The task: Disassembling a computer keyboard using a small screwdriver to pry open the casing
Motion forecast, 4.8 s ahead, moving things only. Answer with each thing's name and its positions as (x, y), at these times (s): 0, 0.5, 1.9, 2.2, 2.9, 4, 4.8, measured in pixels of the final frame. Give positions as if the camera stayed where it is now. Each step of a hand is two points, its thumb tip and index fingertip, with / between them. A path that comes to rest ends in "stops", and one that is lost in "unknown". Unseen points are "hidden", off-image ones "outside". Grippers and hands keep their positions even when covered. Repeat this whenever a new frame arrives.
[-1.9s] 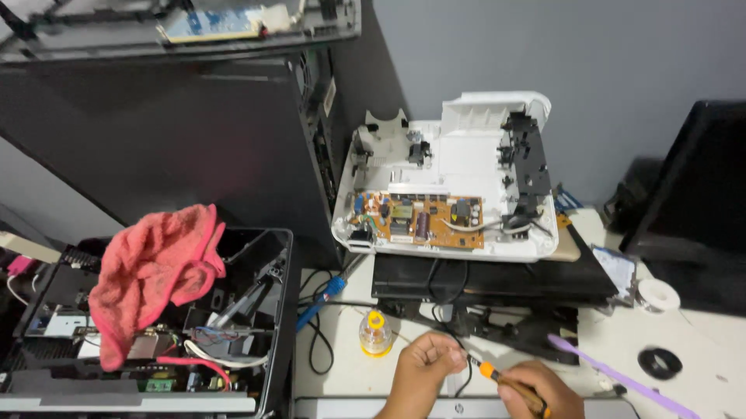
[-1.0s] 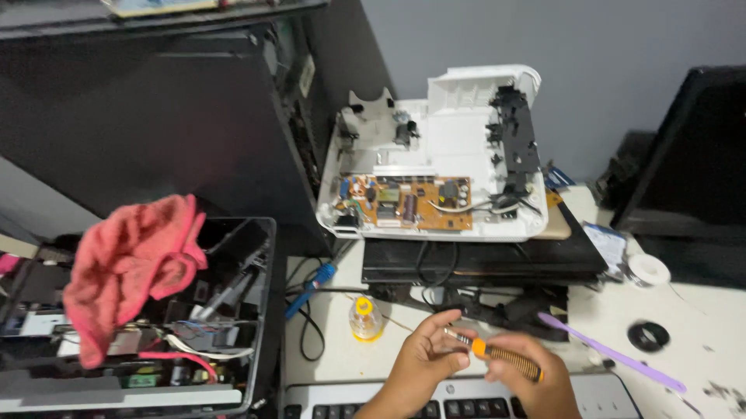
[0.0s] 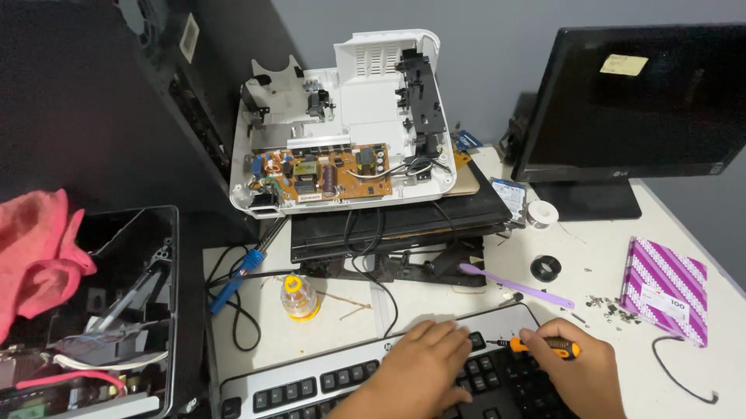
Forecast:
orange and black screwdriver: (536, 346) (531, 345) (518, 342) (520, 344) (516, 342) (536, 337) (511, 345)
left hand: (469, 400)/(469, 344) (486, 389)/(486, 337) (470, 358)/(481, 340) (471, 361)/(482, 343) (473, 351)/(478, 342) (489, 388)/(485, 341) (489, 388)/(483, 339)
right hand: (524, 334)/(534, 355) (519, 338)/(530, 352) (493, 340)/(513, 343) (495, 339)/(515, 346) (506, 332)/(519, 345) (524, 333)/(531, 344) (493, 344)/(511, 347)

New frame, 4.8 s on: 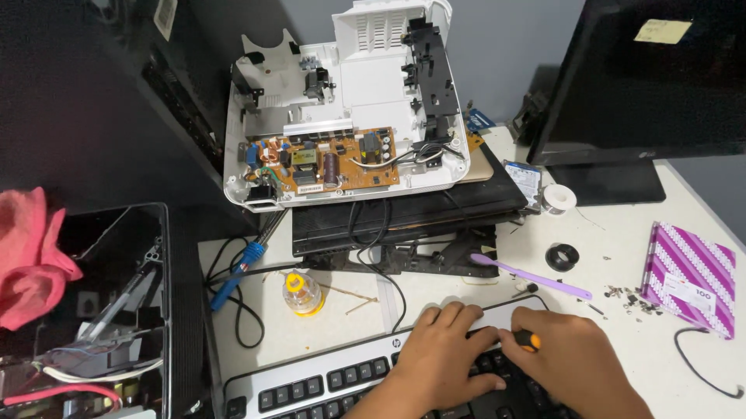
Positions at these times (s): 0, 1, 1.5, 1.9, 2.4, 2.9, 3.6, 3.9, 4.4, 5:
orange and black screwdriver: (525, 339) (550, 340) (527, 336) (513, 310) (520, 296) (545, 311) (530, 326) (513, 312) (535, 377) (543, 339)
left hand: (502, 385)/(495, 333) (502, 386)/(492, 339) (503, 383)/(487, 342) (500, 381)/(483, 344) (498, 385)/(484, 333) (502, 383)/(496, 338) (500, 384)/(495, 328) (500, 385)/(477, 312) (500, 381)/(497, 328) (503, 382)/(494, 331)
right hand: (505, 337)/(525, 340) (536, 333)/(542, 344) (505, 335)/(518, 335) (493, 321)/(507, 322) (504, 302)/(515, 307) (529, 306)/(536, 318) (492, 326)/(523, 334) (477, 307)/(511, 322) (505, 366)/(518, 360) (509, 329)/(522, 343)

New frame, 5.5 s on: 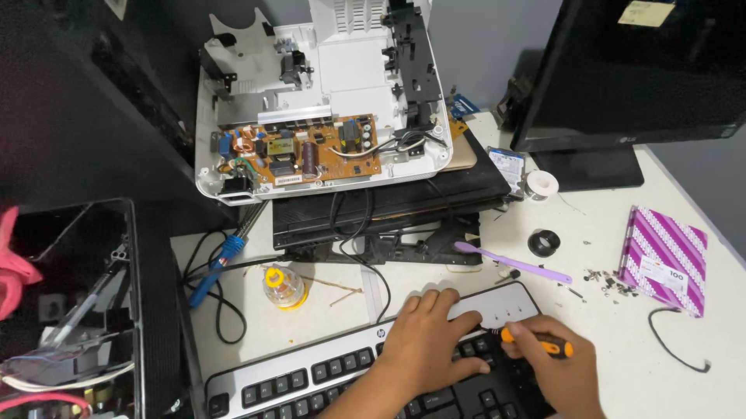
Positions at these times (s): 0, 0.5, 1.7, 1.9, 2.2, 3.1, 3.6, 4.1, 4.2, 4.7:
orange and black screwdriver: (530, 341) (525, 331) (522, 332) (522, 332) (518, 337) (495, 324) (500, 336) (500, 340) (493, 340) (500, 329)
left hand: (486, 368)/(476, 321) (488, 369)/(480, 322) (487, 365)/(479, 320) (487, 364)/(476, 324) (486, 368)/(480, 324) (464, 327)/(461, 320) stops
right hand: (512, 326)/(511, 336) (500, 333)/(507, 336) (514, 339)/(510, 333) (515, 336)/(511, 329) (512, 337)/(506, 339) (487, 332)/(497, 335) (493, 346)/(495, 331) (489, 348)/(493, 335) (488, 345)/(495, 338) (491, 339)/(495, 333)

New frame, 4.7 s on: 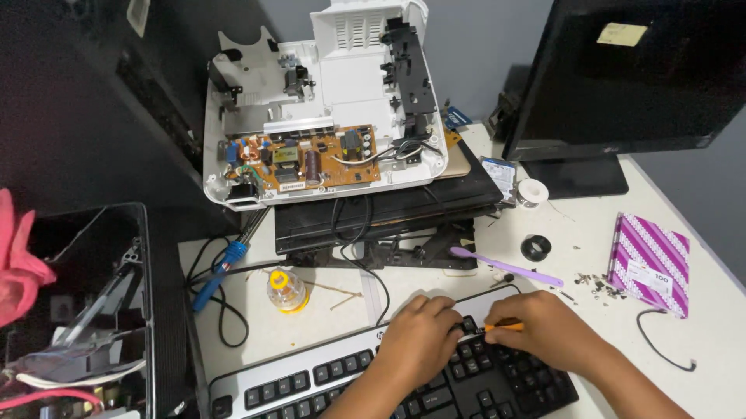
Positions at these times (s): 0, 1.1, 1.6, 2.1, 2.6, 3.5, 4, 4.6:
orange and black screwdriver: (494, 328) (521, 309) (519, 334) (483, 326) (491, 330) (509, 332) (505, 328) (466, 336)
black keycap: hidden (435, 294) (415, 279) stops
left hand: (460, 331)/(459, 318) (436, 303)/(438, 284) (474, 353)/(479, 325) (474, 351)/(475, 320) (473, 359)/(461, 304) (447, 336)/(451, 332) (464, 353)/(474, 322) (463, 353)/(475, 319)
right hand: (486, 339)/(489, 333) (517, 318)/(509, 309) (517, 338)/(507, 331) (497, 325)/(499, 330) (494, 337)/(493, 330) (505, 337)/(500, 331) (507, 333)/(504, 331) (501, 334)/(481, 330)

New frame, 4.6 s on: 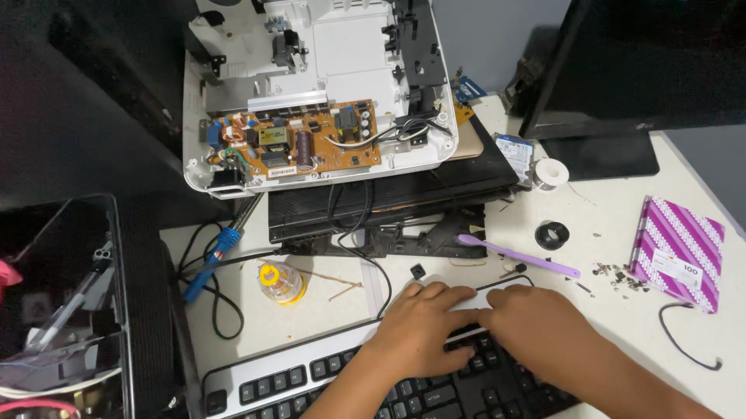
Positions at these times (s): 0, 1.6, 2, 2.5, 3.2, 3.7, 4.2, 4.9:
orange and black screwdriver: (472, 331) hidden (490, 334) (483, 325) (487, 318) (535, 350) (530, 355) (521, 363)
black keycap: hidden hidden hidden (448, 324) (444, 296) (396, 274) stops
left hand: (469, 352)/(482, 316) (441, 304)/(467, 284) (453, 341)/(465, 315) (453, 339)/(464, 322) (451, 309)/(454, 299) (493, 380)/(504, 335) (489, 379)/(491, 337) (494, 351)/(493, 346)

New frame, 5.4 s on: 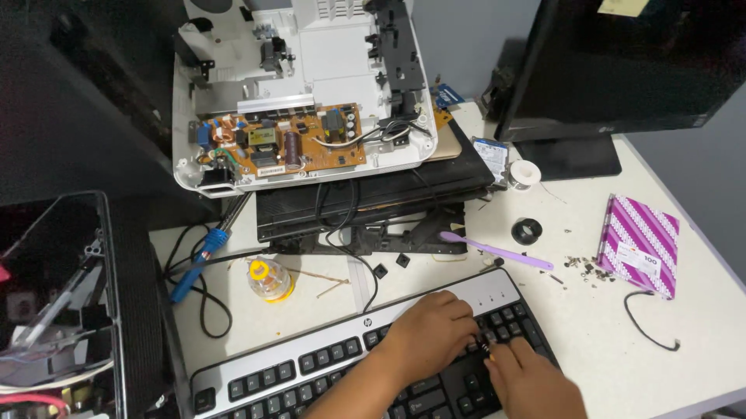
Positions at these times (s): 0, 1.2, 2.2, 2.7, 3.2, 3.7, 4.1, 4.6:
orange and black screwdriver: (490, 354) (503, 357) (495, 354) (516, 355) (533, 358) (484, 350) (484, 355) (490, 356)
left hand: (473, 335)/(472, 333) (451, 300)/(448, 290) (471, 373)/(477, 342) (476, 365)/(476, 335) (447, 340)/(475, 320) (453, 355)/(464, 327) (453, 363)/(464, 329) (459, 358)/(461, 343)
right hand: (489, 361)/(494, 345) (496, 362)/(497, 343) (500, 359)/(497, 359) (508, 367)/(504, 351) (525, 370)/(522, 349) (499, 365)/(490, 353) (492, 363)/(488, 351) (492, 364)/(491, 349)

